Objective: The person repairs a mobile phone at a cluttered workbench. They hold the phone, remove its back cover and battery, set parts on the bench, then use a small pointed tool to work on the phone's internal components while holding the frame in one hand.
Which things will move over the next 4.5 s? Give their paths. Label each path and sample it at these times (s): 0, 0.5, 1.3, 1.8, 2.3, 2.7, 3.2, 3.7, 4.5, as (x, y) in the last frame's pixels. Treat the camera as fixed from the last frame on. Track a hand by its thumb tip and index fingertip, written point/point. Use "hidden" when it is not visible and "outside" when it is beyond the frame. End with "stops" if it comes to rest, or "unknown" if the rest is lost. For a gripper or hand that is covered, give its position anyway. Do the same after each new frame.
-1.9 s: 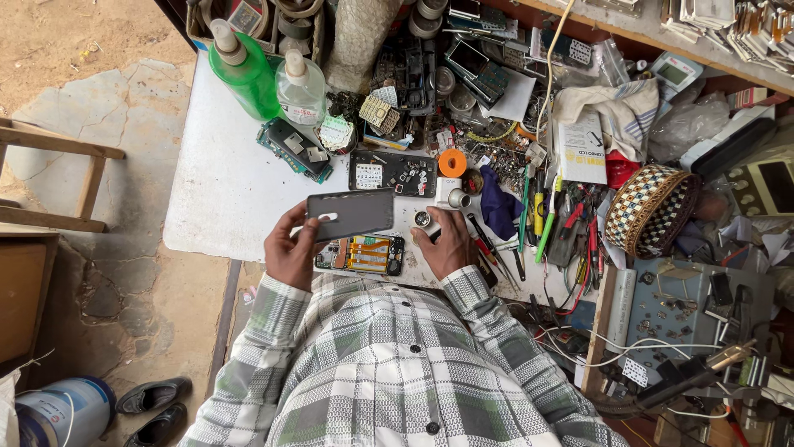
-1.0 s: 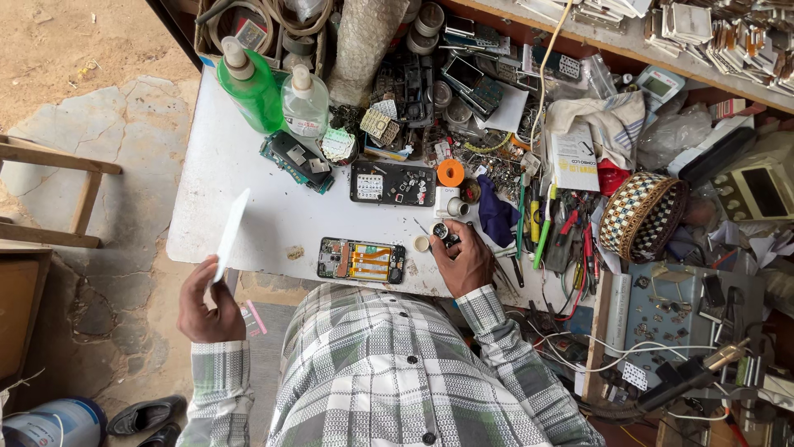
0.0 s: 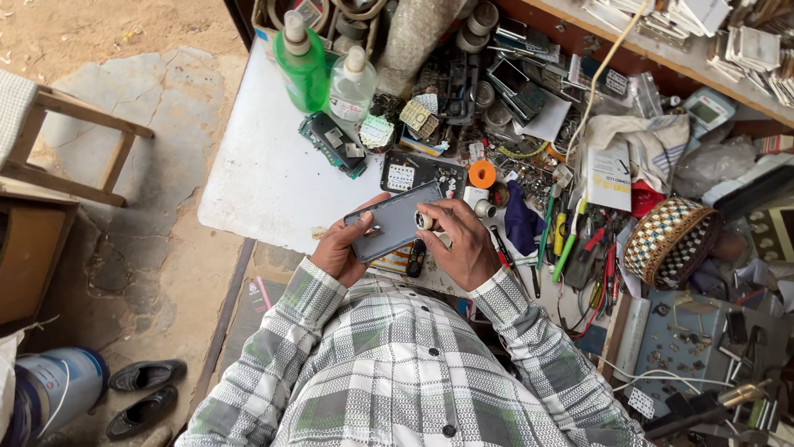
grey-blue phone back cover: (393, 222) (397, 220) (398, 223) (403, 223) (403, 223) (397, 224) (387, 223) (334, 214) (358, 226)
small cream parts container: (424, 221) (416, 215) (437, 210) (430, 219) (455, 202) (448, 206) (459, 222) (458, 243) (444, 243)
pile of tiny phone components: (421, 221) (409, 216) (420, 216) (416, 220) (420, 216) (413, 219) (403, 217) (348, 204) (374, 220)
left hand: (368, 212)/(386, 194) (372, 208)/(393, 188) (371, 212)/(396, 192) (374, 211)/(398, 192) (371, 213)/(395, 193) (363, 213)/(389, 195) (351, 215)/(378, 194) (294, 213)/(318, 186) (321, 222)/(345, 199)
right hand: (421, 235)/(422, 204) (416, 228)/(413, 197) (442, 226)/(437, 198) (438, 231)/(423, 208) (457, 218)/(459, 168) (453, 220)/(448, 192) (456, 238)/(460, 206) (451, 273)/(463, 252) (571, 257)/(576, 253)

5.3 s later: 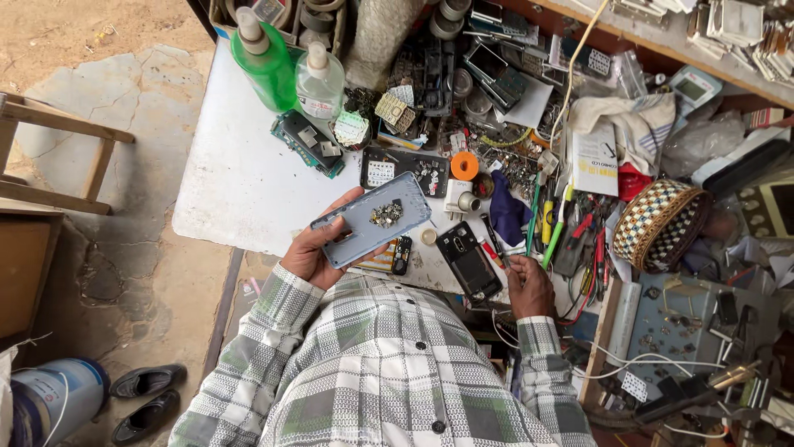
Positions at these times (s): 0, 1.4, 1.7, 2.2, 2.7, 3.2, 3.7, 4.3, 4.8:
metal tweezers: (495, 241) (453, 218) (448, 213) (453, 215) (455, 222) (446, 220) (442, 217) (439, 216) (436, 213)
right hand: (510, 271)/(516, 259) (448, 225)/(455, 215) (443, 221)/(449, 211) (446, 221)/(453, 211) (449, 226)/(456, 216) (440, 227)/(447, 217) (436, 225)/(442, 214) (432, 226)/(438, 213) (431, 219)/(437, 209)

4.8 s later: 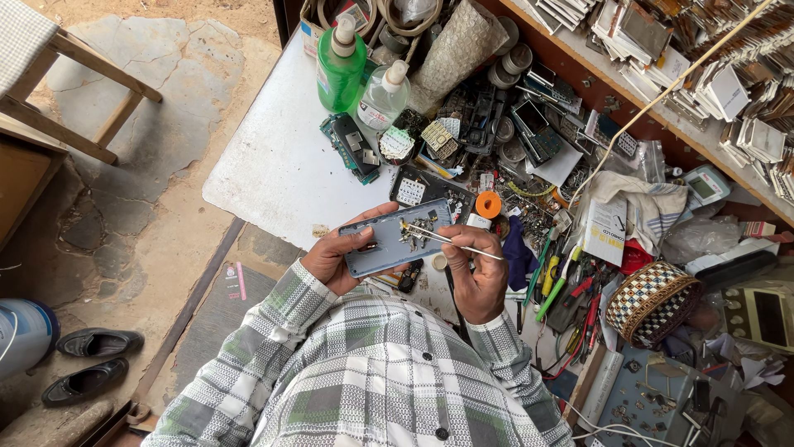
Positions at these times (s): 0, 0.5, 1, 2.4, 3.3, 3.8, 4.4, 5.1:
grey-blue phone back cover: (396, 238) (396, 238) (395, 237) (396, 237) (398, 240) (397, 242) (393, 244) (361, 234)
metal tweezers: (454, 243) (449, 253) (456, 251) (437, 258) (443, 265) (444, 274) (488, 274) (516, 307)
pile of tiny phone components: (416, 232) (414, 231) (411, 229) (413, 230) (414, 234) (414, 236) (410, 238) (376, 230)
left hand: (370, 227)/(395, 205) (369, 227)/(394, 205) (369, 225)/(393, 203) (369, 226)/(394, 204) (370, 229)/(394, 207) (369, 232)/(393, 210) (366, 233)/(391, 212) (335, 225)/(358, 207)
right hand: (447, 248)/(455, 240) (439, 259)/(450, 250) (450, 255)/(459, 246) (431, 264)/(441, 257) (438, 270)/(448, 263) (435, 274)/(444, 269) (483, 275)/(495, 267) (522, 309)/(527, 305)

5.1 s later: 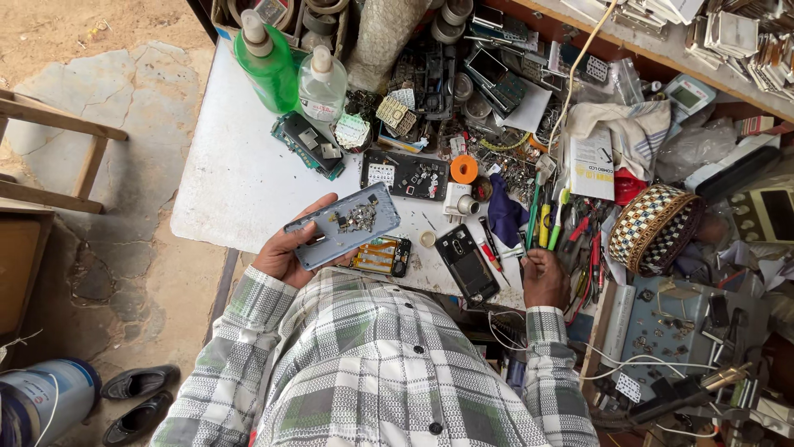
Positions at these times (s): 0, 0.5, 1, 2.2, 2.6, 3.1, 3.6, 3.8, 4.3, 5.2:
grey-blue phone back cover: (342, 226) (348, 214) (351, 181) (345, 163) (330, 161) (327, 155) (333, 150) stops
small cream parts container: (428, 238) (428, 238) (428, 238) hidden (382, 203) (382, 204) (386, 203) (386, 204) (385, 202) (356, 203)
pile of tiny phone components: (357, 219) (363, 210) (368, 186) (357, 177) (344, 174) (338, 180) (340, 187) (339, 187) (338, 184) (335, 182)
left hand: (312, 223)/(334, 199) (315, 203)/(343, 184) (289, 155)/(325, 152) (312, 175)/(351, 163) (301, 175)/(336, 157) (297, 169)/(333, 148) (302, 163)/(333, 147) (303, 163)/(334, 147) (301, 163)/(332, 150) (296, 158)/(328, 146)
right hand: (527, 261)/(532, 256) (420, 191)/(410, 171) (403, 172)/(393, 166) (387, 189)/(384, 180) (387, 209)/(397, 184) (374, 210)/(387, 191) (391, 187)/(391, 182) (380, 206)/(393, 185) (375, 208)/(386, 186) (351, 208)/(360, 194)

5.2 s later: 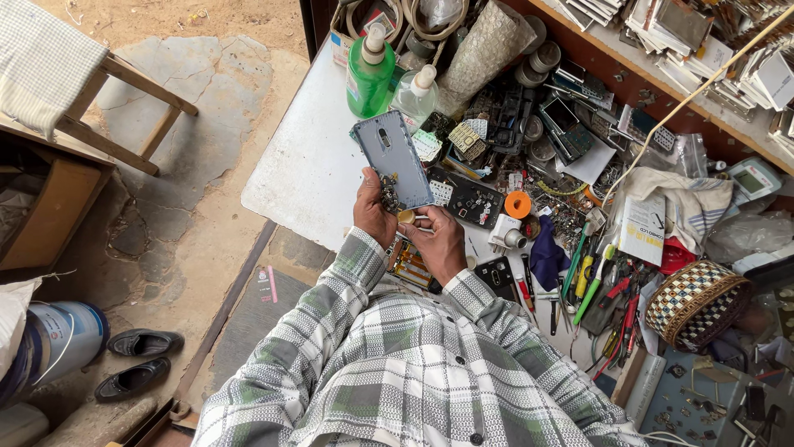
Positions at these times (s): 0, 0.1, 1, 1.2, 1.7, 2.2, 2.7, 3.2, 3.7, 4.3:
grey-blue phone back cover: (392, 161) (392, 162) (400, 164) (400, 164) (402, 165) (402, 165) (400, 167) (394, 164) (374, 161) (369, 159)
pile of tiny phone components: (390, 194) (389, 194) (395, 203) (396, 206) hidden hidden hidden hidden (399, 213) (407, 216)
left hand: (360, 164)/(391, 159) (362, 164)/(390, 160) (370, 170)/(397, 160) (372, 168)/(399, 162) (376, 171)/(399, 163) (378, 169)/(399, 160) (378, 169)/(400, 162) (368, 168)/(391, 161) (352, 168)/(371, 153) (345, 167)/(365, 146)
right hand: (399, 222)/(409, 211) (397, 221)/(407, 208) (395, 219)/(404, 205) (398, 216)/(402, 201) (399, 213)/(400, 199) (393, 214)/(399, 200) (396, 215)/(398, 200) (390, 214)/(394, 202) (390, 219)/(394, 199) (400, 225)/(407, 202)

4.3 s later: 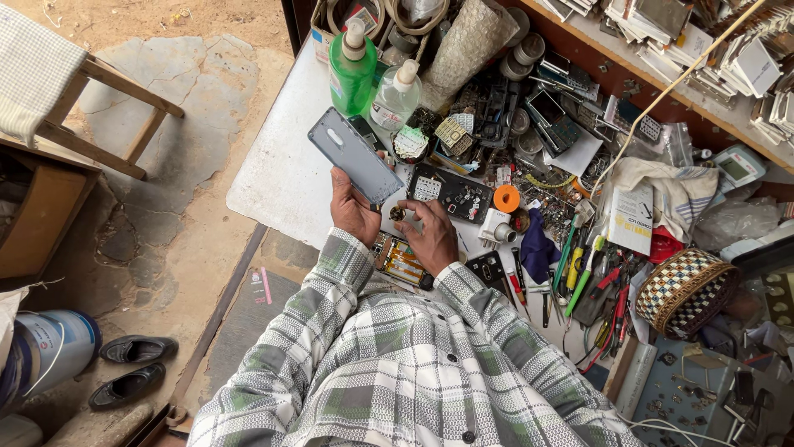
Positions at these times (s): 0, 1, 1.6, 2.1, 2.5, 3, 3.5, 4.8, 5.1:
grey-blue phone back cover: (356, 156) (386, 156) (385, 208) (455, 203) (450, 196) stops
small cream parts container: (397, 214) (397, 218) (397, 218) (397, 218) (397, 218) (395, 219) (392, 216) (389, 208) (381, 204)
pile of tiny phone components: (397, 214) (397, 217) (397, 217) (397, 217) (397, 217) (395, 217) (392, 214) (389, 207) (381, 204)
tiny black square component: hidden (381, 214) (366, 211) (355, 209) (349, 205) (378, 212) hidden hidden hidden
left hand: (332, 166)/(352, 144) (330, 160)/(375, 149) (329, 163)/(374, 145) (299, 168)/(341, 143) (288, 167)/(329, 139) (328, 164)/(375, 142) (353, 172)/(395, 147) (275, 173)/(282, 151) (310, 198)/(304, 183)
right hand: (391, 223)/(397, 199) (403, 179)/(408, 173) (404, 204)/(406, 198) (483, 202)/(482, 192) (471, 205)/(483, 185) (391, 231)/(387, 201) (382, 224)/(393, 204) (383, 218)/(390, 195) (366, 212)/(373, 185)

